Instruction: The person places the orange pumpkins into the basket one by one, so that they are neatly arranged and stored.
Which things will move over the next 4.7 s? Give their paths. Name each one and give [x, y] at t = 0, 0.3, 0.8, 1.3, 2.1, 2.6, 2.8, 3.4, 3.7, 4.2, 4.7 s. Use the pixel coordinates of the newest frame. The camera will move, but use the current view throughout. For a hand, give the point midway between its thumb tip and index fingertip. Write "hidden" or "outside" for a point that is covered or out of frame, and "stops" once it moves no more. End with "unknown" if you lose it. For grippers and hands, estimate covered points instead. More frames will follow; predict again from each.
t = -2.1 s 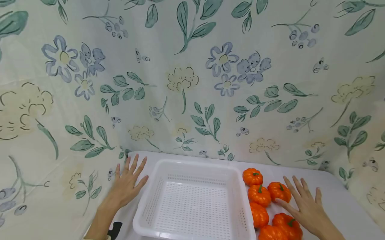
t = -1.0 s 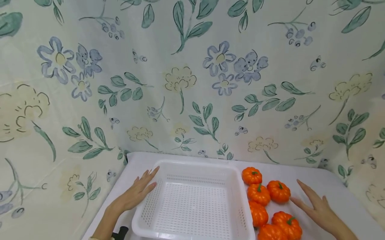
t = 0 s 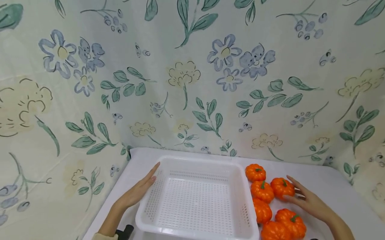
small orange pumpkin: [282, 189] [282, 188] [287, 180] [255, 166] [192, 168] [174, 179] [172, 181] [172, 184] stops
right hand: [289, 186] [285, 185] [291, 179] [259, 164] [195, 167] [175, 178] [174, 180] [174, 183] [176, 182] [203, 168] [248, 160]

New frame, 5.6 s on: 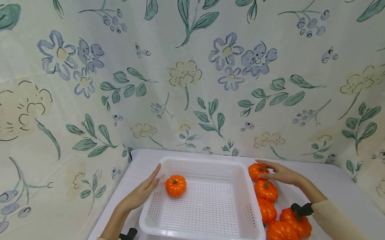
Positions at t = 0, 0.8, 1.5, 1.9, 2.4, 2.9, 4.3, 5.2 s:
small orange pumpkin: [258, 173] [258, 173] [257, 158] [240, 159] [209, 170] [198, 179] [198, 187] [198, 187]
right hand: [259, 169] [258, 169] [259, 155] [242, 156] [211, 168] [199, 178] [204, 180] [254, 173]

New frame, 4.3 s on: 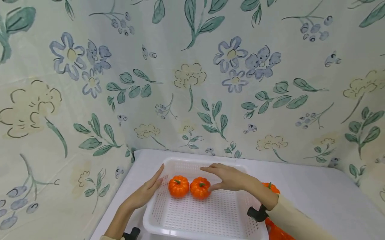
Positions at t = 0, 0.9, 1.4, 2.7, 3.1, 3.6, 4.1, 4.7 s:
small orange pumpkin: [271, 191] [271, 191] [271, 191] [268, 193] [269, 191] [269, 180] [264, 170] [242, 171]
right hand: [208, 181] [257, 174] [276, 183] [268, 190] [270, 190] [271, 178] [266, 169] [244, 171]

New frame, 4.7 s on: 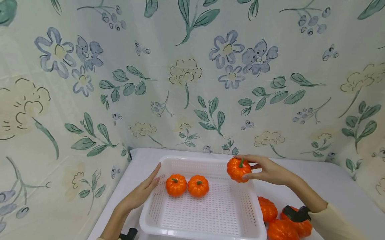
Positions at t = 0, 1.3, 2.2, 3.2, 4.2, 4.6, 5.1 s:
small orange pumpkin: [239, 169] [221, 183] [219, 187] stops
right hand: [241, 168] [223, 182] [219, 188] [219, 188] [235, 174] [258, 176] [286, 192]

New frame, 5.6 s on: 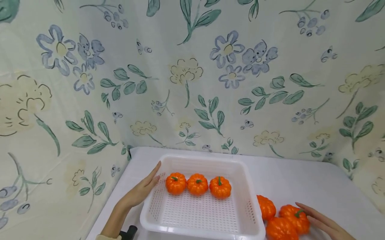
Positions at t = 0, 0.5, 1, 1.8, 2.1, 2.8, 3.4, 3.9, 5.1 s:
small orange pumpkin: [295, 219] [294, 218] [294, 217] [281, 189] [266, 177] [231, 167] [206, 172] [191, 184] [170, 211]
right hand: [301, 209] [297, 216] [296, 213] [285, 187] [271, 175] [235, 166] [210, 170] [193, 183] [171, 210]

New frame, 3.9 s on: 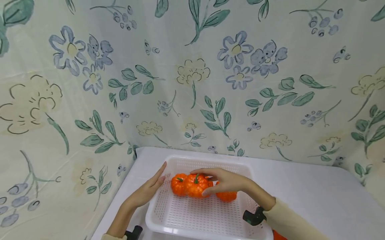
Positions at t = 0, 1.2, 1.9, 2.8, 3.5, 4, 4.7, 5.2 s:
small orange pumpkin: [197, 185] [176, 212] stops
right hand: [198, 184] [177, 211] [178, 211] [180, 203] [229, 176] [274, 187] [275, 205] [272, 208]

